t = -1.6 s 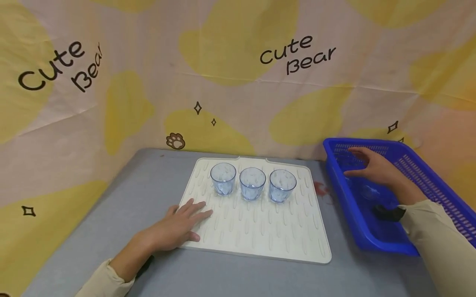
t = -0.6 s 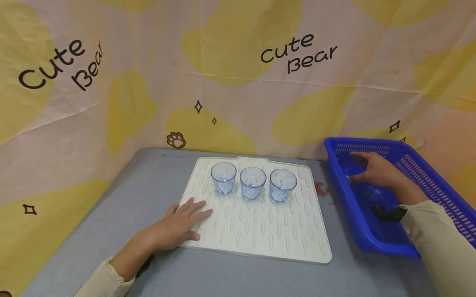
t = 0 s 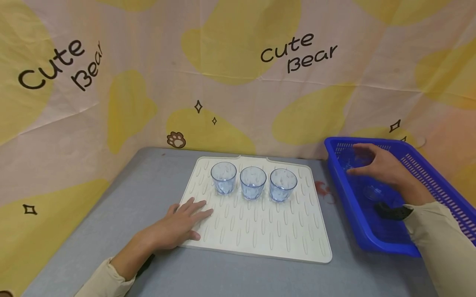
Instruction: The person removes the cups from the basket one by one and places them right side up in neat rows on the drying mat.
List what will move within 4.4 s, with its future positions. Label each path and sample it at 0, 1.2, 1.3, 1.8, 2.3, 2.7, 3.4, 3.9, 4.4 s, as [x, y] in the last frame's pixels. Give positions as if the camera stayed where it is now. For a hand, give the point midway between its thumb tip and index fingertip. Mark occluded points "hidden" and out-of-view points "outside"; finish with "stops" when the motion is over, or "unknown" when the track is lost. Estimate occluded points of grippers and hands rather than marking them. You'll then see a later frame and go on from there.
clear blue cup: [355, 162] [358, 158] [357, 158] [338, 169] [318, 184] [304, 190] [254, 196] [229, 199] [225, 204]
right hand: [348, 160] [350, 155] [348, 155] [331, 165] [309, 183] [294, 189] [245, 195] [221, 199] [217, 203]

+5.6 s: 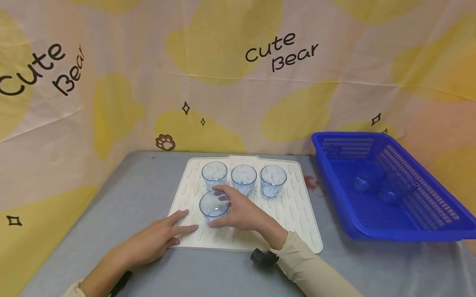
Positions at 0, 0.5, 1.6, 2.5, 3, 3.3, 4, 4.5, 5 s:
clear blue cup: [394, 188] [394, 188] [394, 188] [394, 188] [394, 188] [392, 187] [387, 197] [384, 196] [375, 192]
right hand: [207, 206] [215, 195] [305, 184] [385, 171] [398, 177] [397, 178] [390, 193] [380, 189] [370, 186]

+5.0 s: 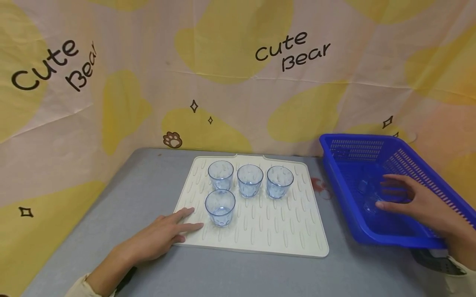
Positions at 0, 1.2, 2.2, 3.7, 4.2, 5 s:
clear blue cup: [387, 197] [376, 187] [324, 191] [259, 206] [255, 210] [254, 210]
right hand: [380, 190] [368, 179] [315, 186] [251, 205] [247, 208] [246, 208]

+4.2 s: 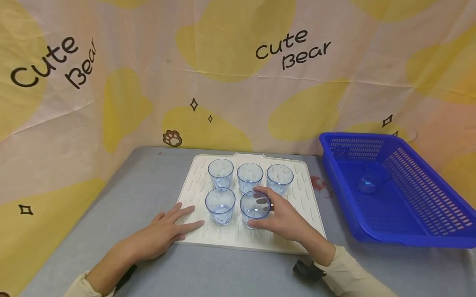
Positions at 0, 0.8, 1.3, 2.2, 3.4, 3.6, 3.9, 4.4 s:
right hand: [247, 206] [246, 206] [246, 206] [256, 199] [361, 151] [367, 154] [369, 161] [370, 170]

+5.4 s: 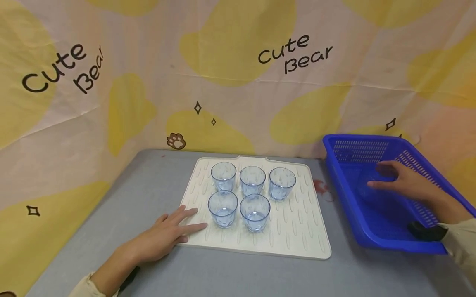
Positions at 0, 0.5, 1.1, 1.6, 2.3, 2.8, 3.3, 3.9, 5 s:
clear blue cup: [376, 181] [377, 175] [376, 177] [380, 182] [366, 186] [350, 190] [333, 198] [319, 205] [293, 213]
right hand: [372, 174] [370, 170] [370, 171] [375, 175] [362, 180] [345, 186] [328, 194] [310, 202] [286, 210]

